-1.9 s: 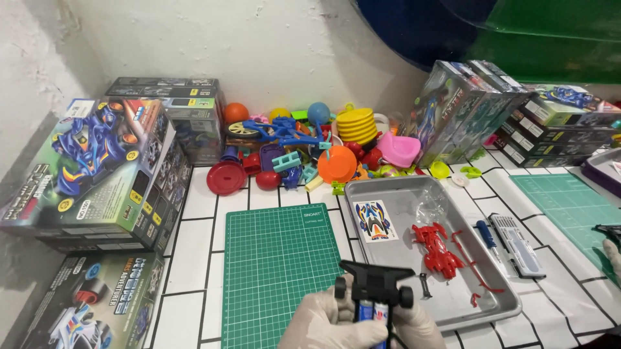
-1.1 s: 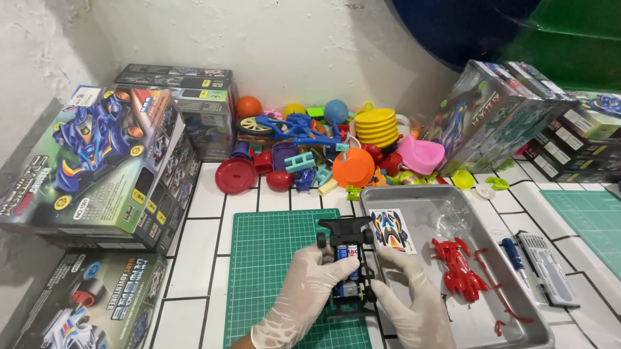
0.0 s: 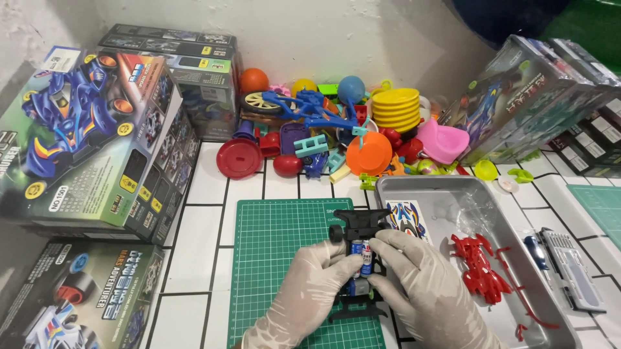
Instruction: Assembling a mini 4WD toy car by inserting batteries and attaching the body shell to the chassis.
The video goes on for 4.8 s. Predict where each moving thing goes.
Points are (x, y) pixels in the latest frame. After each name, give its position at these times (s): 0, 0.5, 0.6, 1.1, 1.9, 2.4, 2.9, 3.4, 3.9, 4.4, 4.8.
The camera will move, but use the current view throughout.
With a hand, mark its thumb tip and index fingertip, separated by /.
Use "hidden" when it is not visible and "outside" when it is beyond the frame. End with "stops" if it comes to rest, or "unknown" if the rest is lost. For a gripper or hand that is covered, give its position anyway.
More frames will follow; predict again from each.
black toy car chassis: (359, 262) (355, 262) (355, 260) (355, 258) (378, 266) (374, 261) (374, 253) (367, 253) (363, 250) (361, 247) (366, 252)
blue and white AA battery: (367, 258) (365, 256) (368, 258) (438, 249) (434, 290) hidden hidden hidden (441, 307) stops
blue and white AA battery: (356, 252) (353, 252) (351, 253) (350, 250) (376, 263) (373, 255) (376, 254) (397, 244) (457, 261) (448, 277) (444, 283)
left hand: (365, 257)/(374, 247) (360, 253)/(370, 244) (359, 253)/(370, 248) (355, 249)/(360, 243) (370, 261)/(383, 250) (373, 267)/(380, 239) (376, 265)/(387, 239) (360, 257)/(357, 231) (354, 251)/(356, 232) (348, 248)/(351, 230) (350, 247)/(363, 232)
right hand: (372, 278)/(373, 240) (365, 270)/(373, 247) (364, 267)/(379, 256) (441, 245)/(443, 230) (425, 261)/(422, 255) (370, 252)/(378, 248) (370, 256)/(373, 260) (390, 247)/(387, 242) (451, 264)/(437, 253) (443, 278)/(438, 267) (443, 281)/(436, 270)

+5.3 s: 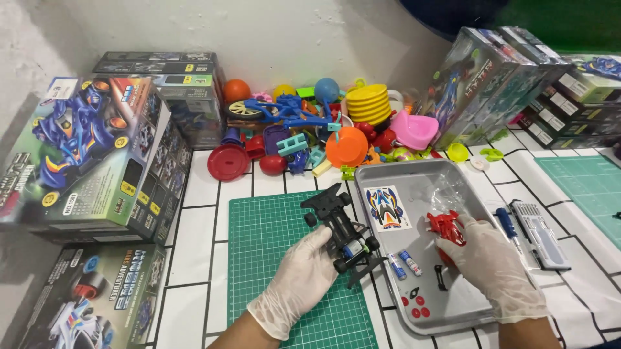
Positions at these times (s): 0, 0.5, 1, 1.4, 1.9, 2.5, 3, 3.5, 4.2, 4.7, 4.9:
black toy car chassis: (342, 235) (335, 230) (340, 239) (340, 281) (342, 297) (348, 310) (317, 279) (358, 274) (366, 269) (364, 262) (368, 263)
red car body shell: (448, 234) (452, 220) (429, 274) outside outside outside (463, 279) (439, 247) (435, 242) stops
black battery retaining clip: (441, 277) (441, 277) (441, 277) (441, 277) (441, 277) (441, 277) (441, 277) (441, 277) (442, 264) (440, 259) (404, 263)
left hand: (327, 227)/(347, 215) (322, 226)/(341, 214) (326, 238)/(349, 223) (329, 285)/(353, 261) (344, 305)/(354, 271) (355, 319)/(364, 280) (298, 277)/(331, 256) (351, 260)/(364, 255) (359, 254)/(370, 249) (353, 249)/(364, 242) (360, 267)/(376, 243)
right hand: (438, 240)/(458, 215) (443, 233)/(460, 199) (418, 268)/(428, 221) (393, 306)/(399, 262) (378, 327)/(385, 289) (362, 331)/(369, 294) (454, 267)/(454, 235) (433, 249)/(437, 225) (439, 268)/(435, 247) (447, 264)/(442, 258) (416, 270)/(411, 260)

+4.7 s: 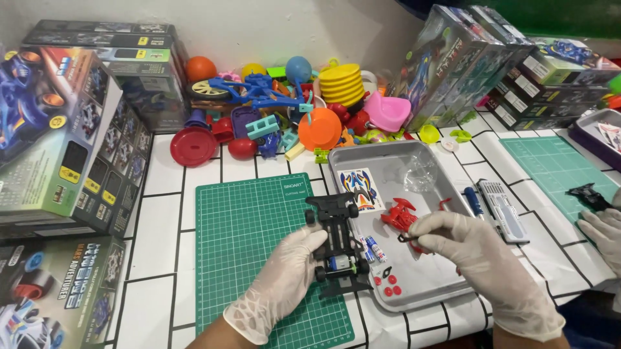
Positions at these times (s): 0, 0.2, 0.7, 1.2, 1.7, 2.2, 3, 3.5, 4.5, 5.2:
red car body shell: (405, 222) (405, 222) (405, 222) (405, 222) (405, 222) (405, 222) (413, 224) (425, 206) (336, 246) (334, 242)
black battery retaining clip: (410, 238) (375, 243) (336, 241) (332, 243) (327, 241) (328, 245) (331, 242) (326, 243) hidden hidden
left hand: (326, 232)/(338, 224) (333, 249)/(349, 224) (335, 260)/(350, 219) (337, 242)/(347, 219) (329, 236)/(341, 218) (334, 242)/(336, 220) (317, 234)/(334, 213) (312, 229)/(339, 211) (319, 237)/(341, 213) (319, 236)/(342, 213)
right hand: (418, 243)/(414, 237) (388, 250)/(383, 240) (355, 240)/(348, 240) (355, 242)/(350, 237) (345, 250)/(355, 229) (348, 244)/(350, 236) (414, 246)/(421, 214) (423, 229)/(424, 194) (334, 281)/(353, 229) (330, 277)/(350, 225)

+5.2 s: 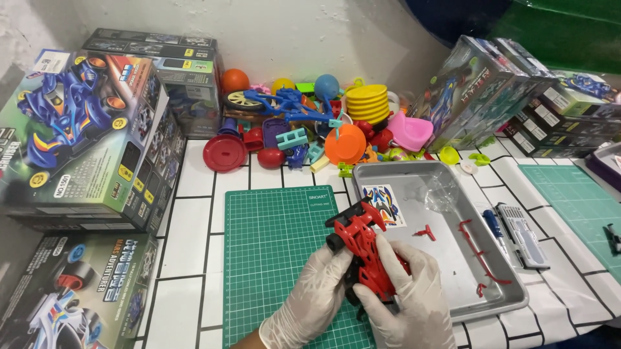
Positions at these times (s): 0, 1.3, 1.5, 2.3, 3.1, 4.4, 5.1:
black toy car chassis: (361, 260) (355, 265) (353, 263) (343, 260) (343, 270) (361, 277) (358, 275)
red car body shell: (371, 253) (358, 254) (356, 252) (343, 248) (348, 264) (363, 266) (358, 267)
left hand: (353, 247)/(375, 226) (340, 238)/(367, 228) (338, 238)/(364, 230) (352, 243)/(357, 233) (354, 264)/(355, 243) (357, 267)/(361, 253) (353, 268)/(361, 250)
right hand: (359, 288)/(382, 239) (376, 299)/(362, 244) (372, 298)/(360, 245) (359, 290)/(352, 246) (396, 298)/(386, 256) (399, 321)/(399, 309) (389, 321)/(397, 306)

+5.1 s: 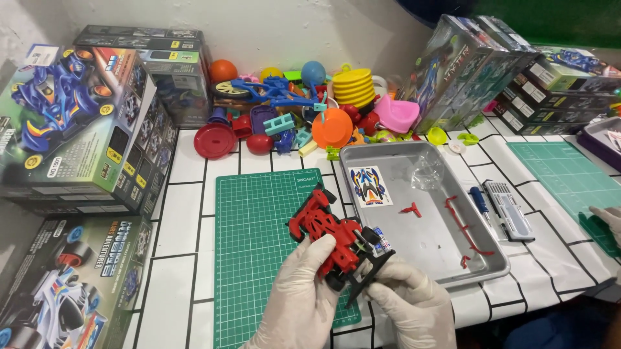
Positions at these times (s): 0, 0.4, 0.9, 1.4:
black toy car chassis: (337, 247) (338, 246) (341, 248) (346, 256)
red car body shell: (327, 233) (328, 231) (330, 234) (337, 244)
left hand: (330, 239)/(339, 223) (330, 237)/(339, 222) (333, 239)/(343, 223) (340, 245)/(354, 231)

